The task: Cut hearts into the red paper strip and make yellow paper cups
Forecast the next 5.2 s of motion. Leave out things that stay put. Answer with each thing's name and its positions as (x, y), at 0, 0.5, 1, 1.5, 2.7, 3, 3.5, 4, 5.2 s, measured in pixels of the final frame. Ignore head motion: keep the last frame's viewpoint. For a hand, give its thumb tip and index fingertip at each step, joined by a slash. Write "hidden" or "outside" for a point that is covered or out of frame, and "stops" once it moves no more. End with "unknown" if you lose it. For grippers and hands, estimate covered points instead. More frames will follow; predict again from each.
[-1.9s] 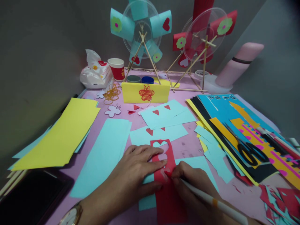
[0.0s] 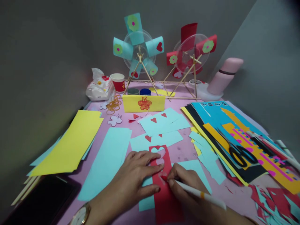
white marker with red tip: (195, 192) (195, 194) (197, 193) (193, 193) (204, 187) (200, 188) (198, 191) (200, 191) (202, 191)
right hand: (171, 182)/(173, 188) (171, 184)/(175, 192) (172, 183)/(175, 191) (170, 181)/(171, 189) (177, 175)/(180, 185) (175, 179)/(179, 187) (174, 185)/(178, 192) (174, 183)/(178, 192) (176, 182)/(179, 192)

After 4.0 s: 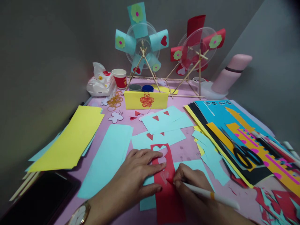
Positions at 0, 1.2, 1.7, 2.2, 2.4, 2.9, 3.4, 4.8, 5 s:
red paper strip with heart cutouts: (166, 180) (166, 180) (166, 180) (166, 180) (166, 180) (163, 179) (185, 176) (180, 175) (180, 175)
white marker with red tip: (204, 193) (206, 192) (208, 192) (208, 183) (208, 214) (194, 224) outside (217, 220) (206, 213)
left hand: (162, 187)/(167, 170) (161, 187)/(167, 170) (162, 188)/(167, 170) (160, 188)/(166, 167) (160, 188)/(165, 166) (161, 188)/(166, 166) (154, 182)/(165, 156) (172, 163)/(179, 164) (171, 162)/(179, 164)
right hand: (176, 183)/(180, 192) (178, 182)/(182, 192) (178, 180)/(182, 190) (186, 162)/(181, 166) (188, 195)/(182, 199) (183, 218)/(179, 211) (234, 224)/(206, 212) (207, 215)/(199, 212) (201, 215)/(192, 209)

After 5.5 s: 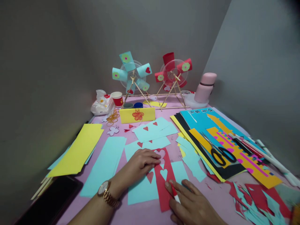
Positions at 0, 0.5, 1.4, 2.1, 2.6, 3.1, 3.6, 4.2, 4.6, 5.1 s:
left hand: (157, 164)/(163, 164) (156, 164)/(163, 165) (161, 170)/(168, 166) (157, 164)/(166, 165) (154, 162)/(164, 162) (155, 158)/(165, 159) (159, 168)/(169, 170) (163, 188)/(170, 170) (164, 187)/(169, 173) (160, 163)/(166, 164)
right hand: (173, 205)/(170, 204) (171, 207)/(171, 205) (175, 203)/(173, 205) (177, 202)/(172, 204) stops

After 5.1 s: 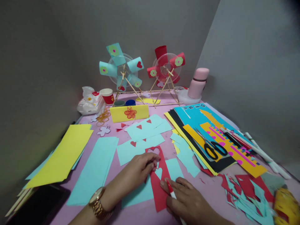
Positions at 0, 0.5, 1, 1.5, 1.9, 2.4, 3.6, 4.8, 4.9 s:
white marker with red tip: (177, 204) (177, 204) (177, 203) (180, 191) (182, 181) (183, 181) (181, 181) (180, 183) (180, 183)
left hand: (154, 163)/(161, 163) (156, 180)/(165, 170) (157, 187)/(163, 175) (158, 189)/(163, 174) (159, 190)/(164, 172) (159, 190)/(161, 171) (157, 188)/(162, 171) (157, 186)/(160, 174) (158, 186)/(160, 174)

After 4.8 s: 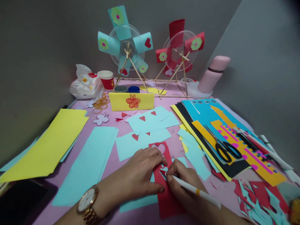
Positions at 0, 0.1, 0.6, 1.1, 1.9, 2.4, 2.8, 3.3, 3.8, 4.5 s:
white marker with red tip: (191, 188) (191, 188) (192, 190) (193, 190) (198, 195) (201, 196) (201, 195) (197, 189) stops
right hand: (171, 174)/(171, 183) (171, 175)/(171, 184) (172, 176)/(171, 185) (172, 177)/(173, 186) (175, 185)/(177, 193) (178, 186)/(180, 195) (177, 184)/(180, 193) (175, 175)/(174, 182) (176, 173)/(174, 181) (176, 172)/(178, 180)

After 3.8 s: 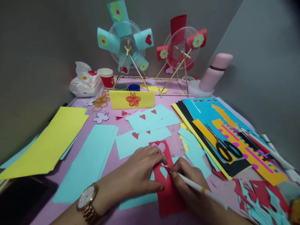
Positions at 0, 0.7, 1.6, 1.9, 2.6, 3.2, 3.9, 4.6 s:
white marker with red tip: (196, 187) (197, 187) (200, 189) (201, 191) (202, 192) (195, 189) (193, 191) (195, 192)
right hand: (176, 172)/(174, 179) (176, 171)/(178, 178) (177, 175)/(179, 184) (176, 179)/(179, 185) (178, 182)/(180, 192) (175, 174)/(174, 183) (172, 175)/(171, 183) (173, 177)/(173, 187)

